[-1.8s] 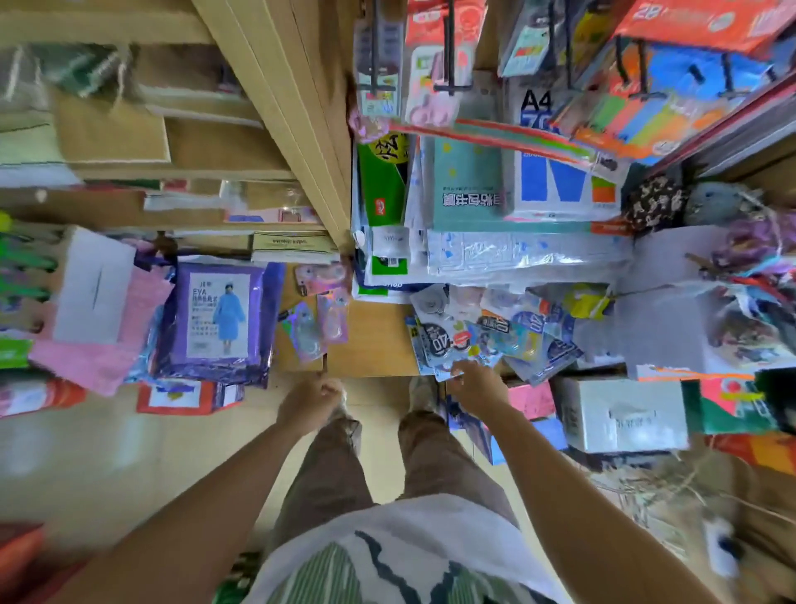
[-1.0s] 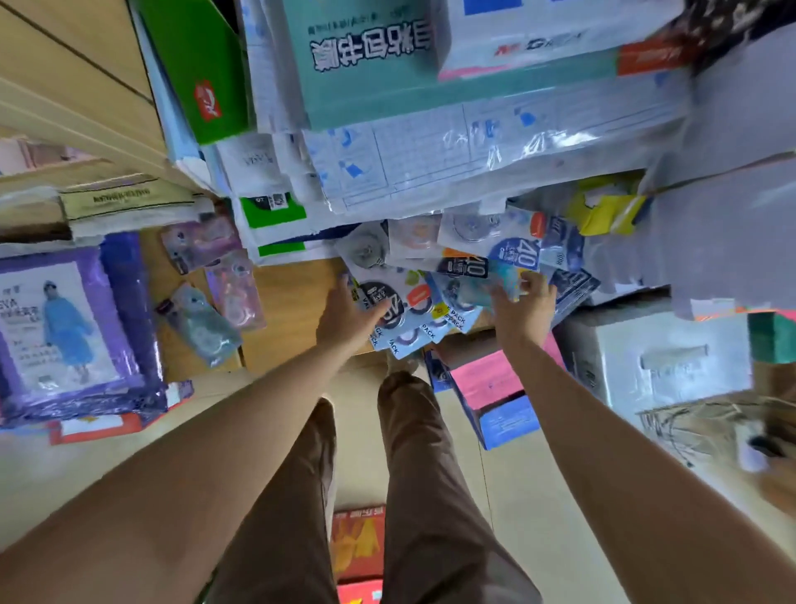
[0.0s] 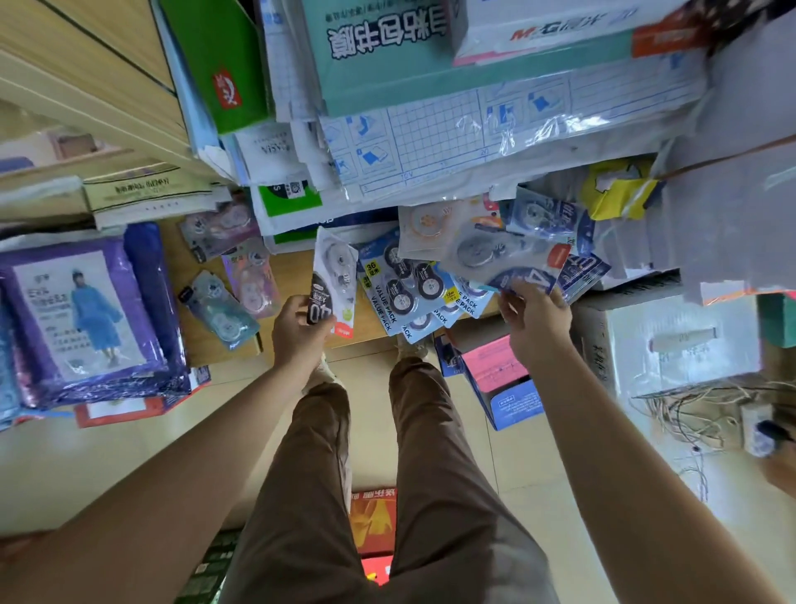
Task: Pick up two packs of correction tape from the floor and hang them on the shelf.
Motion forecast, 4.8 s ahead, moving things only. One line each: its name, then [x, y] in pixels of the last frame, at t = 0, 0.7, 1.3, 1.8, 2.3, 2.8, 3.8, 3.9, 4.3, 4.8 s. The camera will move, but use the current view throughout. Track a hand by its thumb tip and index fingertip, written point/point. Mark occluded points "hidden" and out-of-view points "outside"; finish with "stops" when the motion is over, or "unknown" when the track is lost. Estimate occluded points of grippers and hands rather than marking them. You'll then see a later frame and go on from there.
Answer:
black-label 40 correction tape pack: [333, 281] [224, 570] hidden hidden hidden hidden hidden hidden hidden hidden
blue-label 40 correction tape pack: [507, 259] [583, 395] hidden hidden hidden hidden hidden hidden hidden hidden
left hand: [337, 318]/[321, 306] [261, 336]/[268, 361] unknown
right hand: [507, 287]/[524, 286] [578, 267]/[552, 273] unknown

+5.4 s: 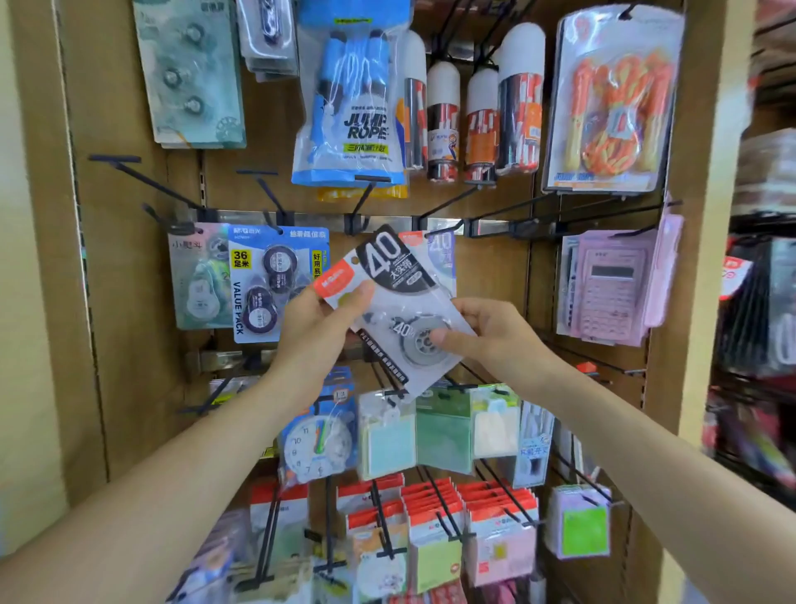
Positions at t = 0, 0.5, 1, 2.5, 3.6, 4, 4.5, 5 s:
black-label 40 correction tape pack: [396, 311] [483, 291] [465, 282] [428, 277] stops
left hand: [368, 285]/[367, 282] [405, 404]/[405, 384] [404, 398]/[406, 390] [394, 450]/[393, 441] unknown
right hand: [432, 332]/[428, 321] [502, 316]/[502, 306] [485, 307]/[481, 303] [483, 480]/[476, 462] outside outside outside outside

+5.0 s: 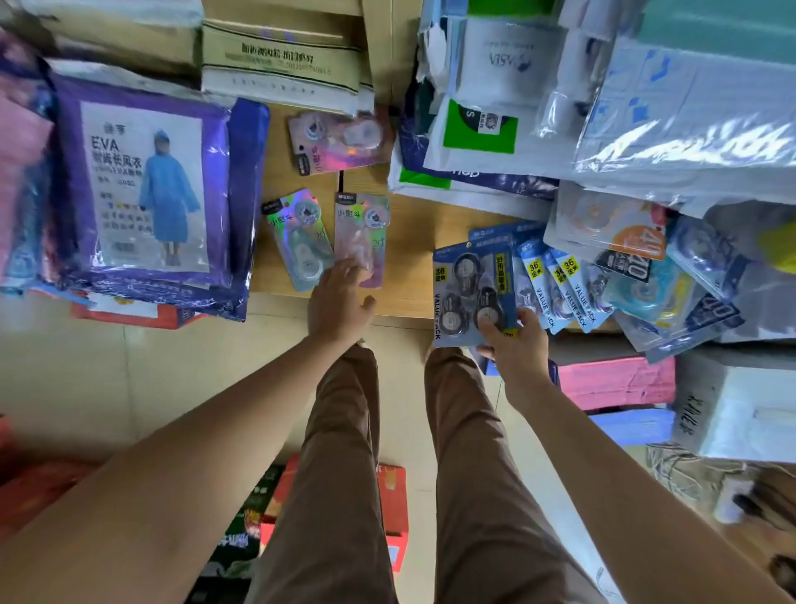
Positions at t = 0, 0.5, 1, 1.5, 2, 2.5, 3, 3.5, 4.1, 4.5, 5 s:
blue correction tape value pack: [474, 293] [477, 282] [489, 291] [670, 310] hidden hidden hidden hidden hidden hidden hidden
pink holographic correction tape pack: [362, 237] [364, 237] [385, 268] [384, 282] hidden hidden hidden hidden hidden hidden hidden
left hand: [367, 301]/[362, 276] [383, 261]/[334, 249] [387, 282]/[359, 265] [376, 305]/[333, 264] unknown
right hand: [482, 317]/[494, 319] [485, 306]/[498, 305] [492, 313]/[507, 311] [680, 326]/[695, 345] unknown

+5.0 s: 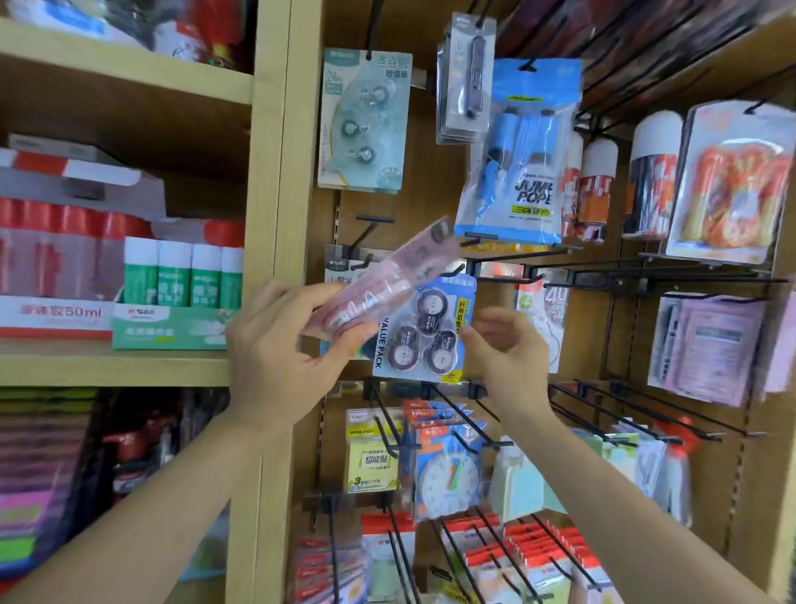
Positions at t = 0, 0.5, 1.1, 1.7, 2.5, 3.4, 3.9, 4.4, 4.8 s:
pink holographic correction tape pack: [383, 281] [415, 287] [400, 313] [386, 310] [372, 318] [352, 314] [352, 314] hidden hidden
left hand: [369, 314]/[336, 291] [373, 319]/[341, 282] [302, 331]/[297, 272] [298, 333]/[292, 278] [297, 333]/[292, 283] [298, 335]/[293, 284] outside outside outside
right hand: [464, 329]/[482, 316] [427, 317]/[417, 307] [422, 309]/[415, 316] [408, 303]/[406, 309] [390, 308]/[389, 320] [398, 355]/[405, 382] [509, 601]/[505, 598] outside outside

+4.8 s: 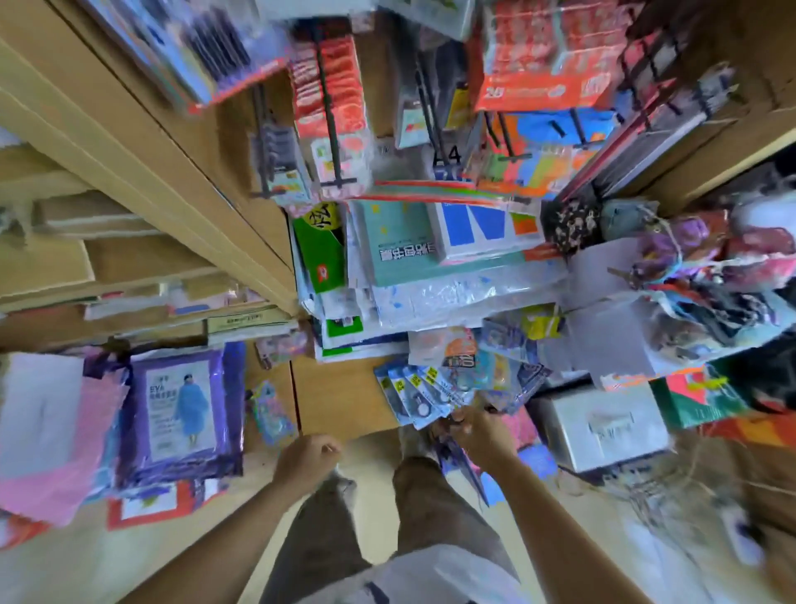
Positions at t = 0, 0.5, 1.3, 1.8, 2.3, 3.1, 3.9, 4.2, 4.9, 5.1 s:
blue correction tape value pack: [392, 391] [392, 391] [371, 411] [350, 420] [346, 420] [345, 421] [308, 356] [251, 257] hidden hidden
blue correction tape value pack: [424, 392] [424, 392] [424, 392] [419, 384] [411, 389] [400, 391] [412, 340] [413, 235] hidden hidden
left hand: [339, 452]/[344, 455] [405, 413]/[399, 409] [363, 418]/[355, 426] [339, 430]/[334, 433] [334, 430]/[330, 430] [334, 435]/[331, 431] [288, 402]/[282, 378] [189, 351]/[169, 320] unknown
right hand: [451, 427]/[454, 426] [470, 415]/[471, 418] [440, 404]/[441, 408] [438, 399]/[434, 410] [421, 412]/[418, 417] [410, 404]/[413, 408] [437, 364]/[440, 355] [462, 286]/[467, 255] unknown

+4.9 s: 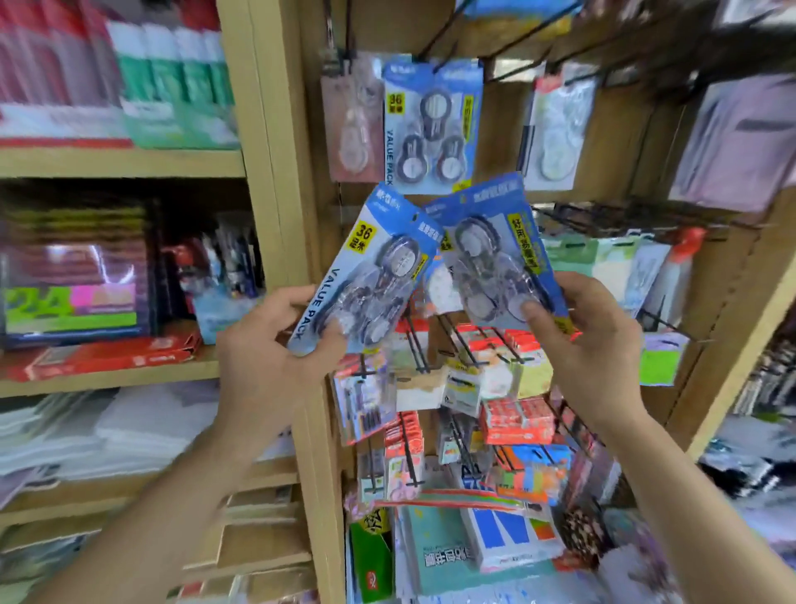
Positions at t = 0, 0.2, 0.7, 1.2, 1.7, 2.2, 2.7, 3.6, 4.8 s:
blue correction tape value pack: [369, 271] [353, 186] [337, 50] [334, 77] [332, 79] [336, 79] [385, 68] [453, 128] [442, 133]
blue correction tape value pack: [498, 257] [508, 175] [492, 75] [454, 139] [454, 126] [437, 130] [471, 88] [471, 88] hidden
left hand: [335, 322]/[329, 292] [312, 234]/[302, 199] [306, 109]/[287, 82] [307, 95]/[297, 80] [310, 101]/[295, 81] [310, 102]/[296, 79] [329, 88]/[313, 61] [323, 109]/[297, 28] [317, 112]/[303, 59]
right hand: [529, 304]/[536, 285] [541, 226]/[557, 201] [535, 118]/[541, 101] [493, 175]/[495, 166] [492, 156]/[496, 150] [471, 155]/[479, 156] [407, 124]/[408, 110] [468, 153]/[470, 143] [469, 163]/[493, 135]

